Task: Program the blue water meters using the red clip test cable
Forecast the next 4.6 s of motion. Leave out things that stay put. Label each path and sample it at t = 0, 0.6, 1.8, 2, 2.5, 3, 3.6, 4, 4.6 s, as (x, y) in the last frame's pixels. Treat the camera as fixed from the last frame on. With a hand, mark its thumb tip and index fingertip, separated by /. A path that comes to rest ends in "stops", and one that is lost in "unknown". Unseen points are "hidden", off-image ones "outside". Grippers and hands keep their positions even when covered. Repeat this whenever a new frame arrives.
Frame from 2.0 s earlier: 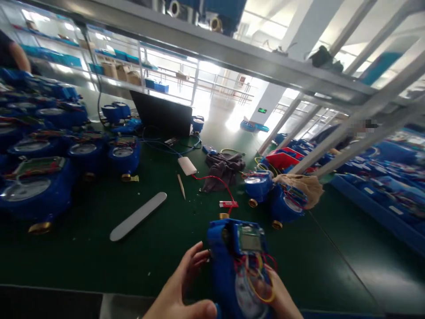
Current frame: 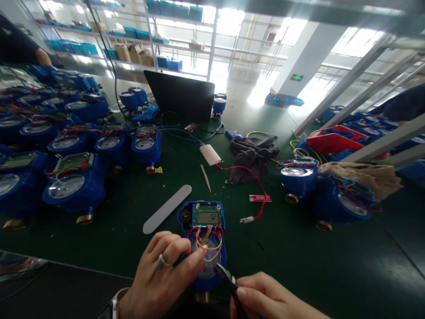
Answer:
red-handled cutting pliers: (234, 287) (230, 286) (255, 247) stops
red clip test cable: (259, 183) (259, 183) (260, 184) (265, 178) (248, 165) (226, 160) stops
left hand: (195, 253)/(204, 253) (194, 251)/(203, 251) (185, 268)/(200, 283) (177, 251)/(185, 238) (199, 238)/(181, 204) (201, 241)/(184, 204) stops
right hand: (232, 284)/outside (228, 287)/outside (260, 217)/(260, 215) (259, 207)/(260, 210) (243, 215)/(238, 210) (232, 219)/(225, 218) (232, 219)/(225, 213) (229, 218)/(223, 217) (230, 218)/(223, 217)

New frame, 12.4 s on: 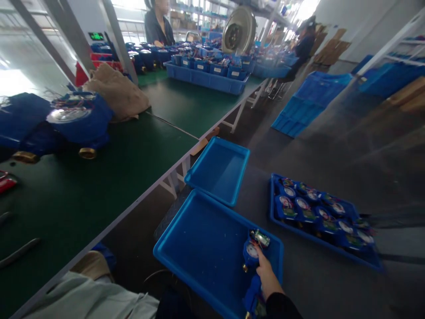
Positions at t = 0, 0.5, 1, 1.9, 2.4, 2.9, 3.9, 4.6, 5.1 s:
red-handled cutting pliers: (10, 244) (10, 244) (10, 244) (10, 244) outside hidden hidden outside outside
red clip test cable: hidden (11, 174) (11, 174) (11, 174) (11, 174) (11, 174) (11, 174) (11, 174) outside

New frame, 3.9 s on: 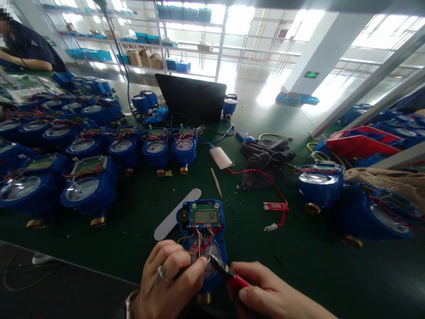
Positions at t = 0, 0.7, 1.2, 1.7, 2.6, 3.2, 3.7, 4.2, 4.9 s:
red-handled cutting pliers: (234, 278) (260, 263) stops
red clip test cable: (275, 185) (275, 185) (270, 185) (276, 181) (272, 169) (271, 167) (273, 165) (268, 162) (269, 162)
left hand: (196, 259)/(205, 263) (178, 264)/(188, 267) (205, 220)/(194, 194) (204, 224)/(197, 200) (205, 229)/(195, 204) (207, 229)/(195, 204) stops
right hand: (231, 294)/(232, 303) (274, 245)/(273, 235) (259, 220)/(266, 224) (264, 200)/(264, 206) (228, 218)/(221, 215) stops

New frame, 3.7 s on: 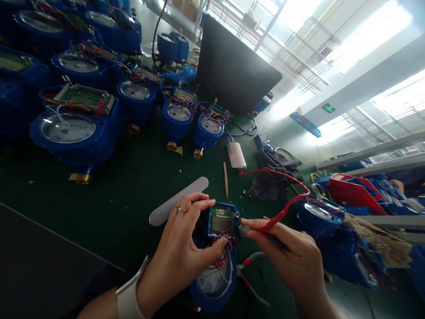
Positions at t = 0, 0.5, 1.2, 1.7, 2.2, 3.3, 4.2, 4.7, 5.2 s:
red clip test cable: (305, 189) (300, 183) (304, 185) (317, 191) (307, 189) (301, 182) (316, 191) (306, 188) (304, 184)
right hand: (248, 230)/(244, 225) (246, 228)/(242, 224) (247, 228)/(242, 224) (260, 229)/(255, 227) (251, 230)/(245, 227) (247, 226)/(241, 223) (262, 228)/(257, 224) (251, 230)/(246, 227) (248, 226)/(243, 223)

